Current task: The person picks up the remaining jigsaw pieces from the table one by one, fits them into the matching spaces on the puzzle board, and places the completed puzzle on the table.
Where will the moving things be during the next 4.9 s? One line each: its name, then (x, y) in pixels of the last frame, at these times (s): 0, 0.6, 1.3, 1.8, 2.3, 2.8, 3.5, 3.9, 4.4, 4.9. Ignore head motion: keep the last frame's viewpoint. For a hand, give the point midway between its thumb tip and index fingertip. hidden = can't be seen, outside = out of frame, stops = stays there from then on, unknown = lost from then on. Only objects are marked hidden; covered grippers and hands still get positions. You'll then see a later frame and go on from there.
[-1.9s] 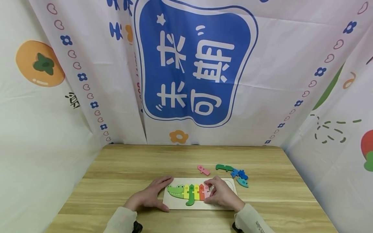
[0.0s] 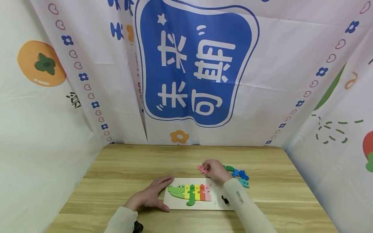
pink puzzle piece: (203, 170) (207, 166) (207, 162) (208, 163) (208, 163) (208, 163) (210, 170) (214, 182) (212, 189) (212, 191)
right hand: (198, 170) (203, 167) (201, 161) (201, 160) (201, 161) (201, 161) (203, 169) (206, 180) (205, 187) (204, 189)

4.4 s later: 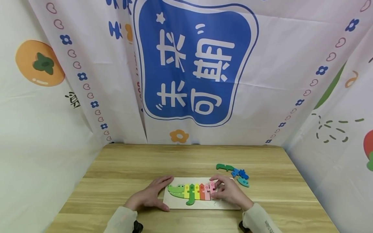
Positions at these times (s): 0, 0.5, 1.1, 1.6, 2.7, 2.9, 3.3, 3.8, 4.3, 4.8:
dark green crocodile leg puzzle piece: (226, 167) (226, 167) (226, 167) (226, 167) (226, 167) (223, 168) (222, 168) (220, 166) (221, 162) (217, 164)
right hand: (205, 187) (204, 189) (204, 189) (204, 189) (212, 171) (215, 166) (215, 167) (216, 165) (216, 157) (215, 156)

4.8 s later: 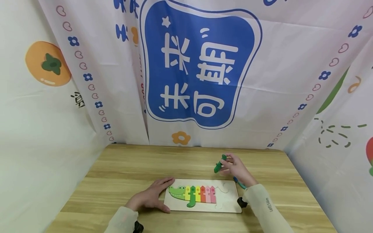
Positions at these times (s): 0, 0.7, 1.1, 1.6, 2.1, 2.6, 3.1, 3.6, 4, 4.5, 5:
dark green crocodile leg puzzle piece: (220, 164) (223, 158) (225, 157) (225, 158) (225, 161) (224, 161) (221, 176) (220, 194) stops
right hand: (217, 158) (218, 157) (219, 154) (219, 154) (219, 157) (217, 157) (215, 171) (213, 189) (212, 191) stops

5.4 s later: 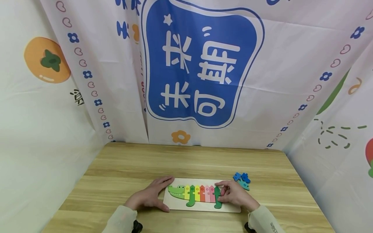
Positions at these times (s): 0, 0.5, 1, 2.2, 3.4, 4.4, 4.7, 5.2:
blue puzzle piece: (237, 176) (237, 176) (237, 176) (237, 177) (237, 162) (233, 163) (231, 163) (228, 167)
right hand: (210, 192) (213, 188) (234, 170) (231, 177) (232, 158) (228, 158) (226, 160) (224, 166)

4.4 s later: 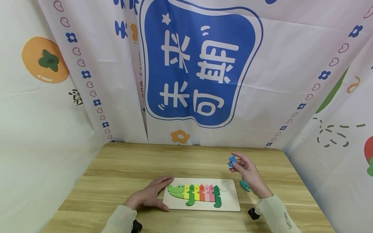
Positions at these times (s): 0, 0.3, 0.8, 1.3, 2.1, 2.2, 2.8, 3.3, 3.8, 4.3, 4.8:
blue puzzle piece: (233, 162) (231, 162) (228, 167) (230, 165) (232, 160) (233, 161) (231, 167) (229, 170) (225, 175) (222, 187) (223, 194)
right hand: (227, 157) (225, 160) (223, 165) (224, 162) (227, 162) (227, 160) (224, 163) (223, 166) (220, 172) (216, 185) (217, 191)

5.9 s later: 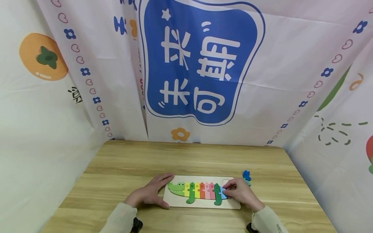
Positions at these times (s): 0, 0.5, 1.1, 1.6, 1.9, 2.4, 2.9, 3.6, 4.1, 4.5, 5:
teal puzzle piece: (248, 183) (248, 183) (248, 183) (248, 183) (248, 183) (248, 183) (244, 182) (242, 171) (233, 169) (232, 166) (234, 165)
right hand: (218, 191) (218, 191) (218, 193) (218, 193) (224, 182) (241, 174) (239, 182) (235, 172) (227, 168) (228, 166) (229, 163)

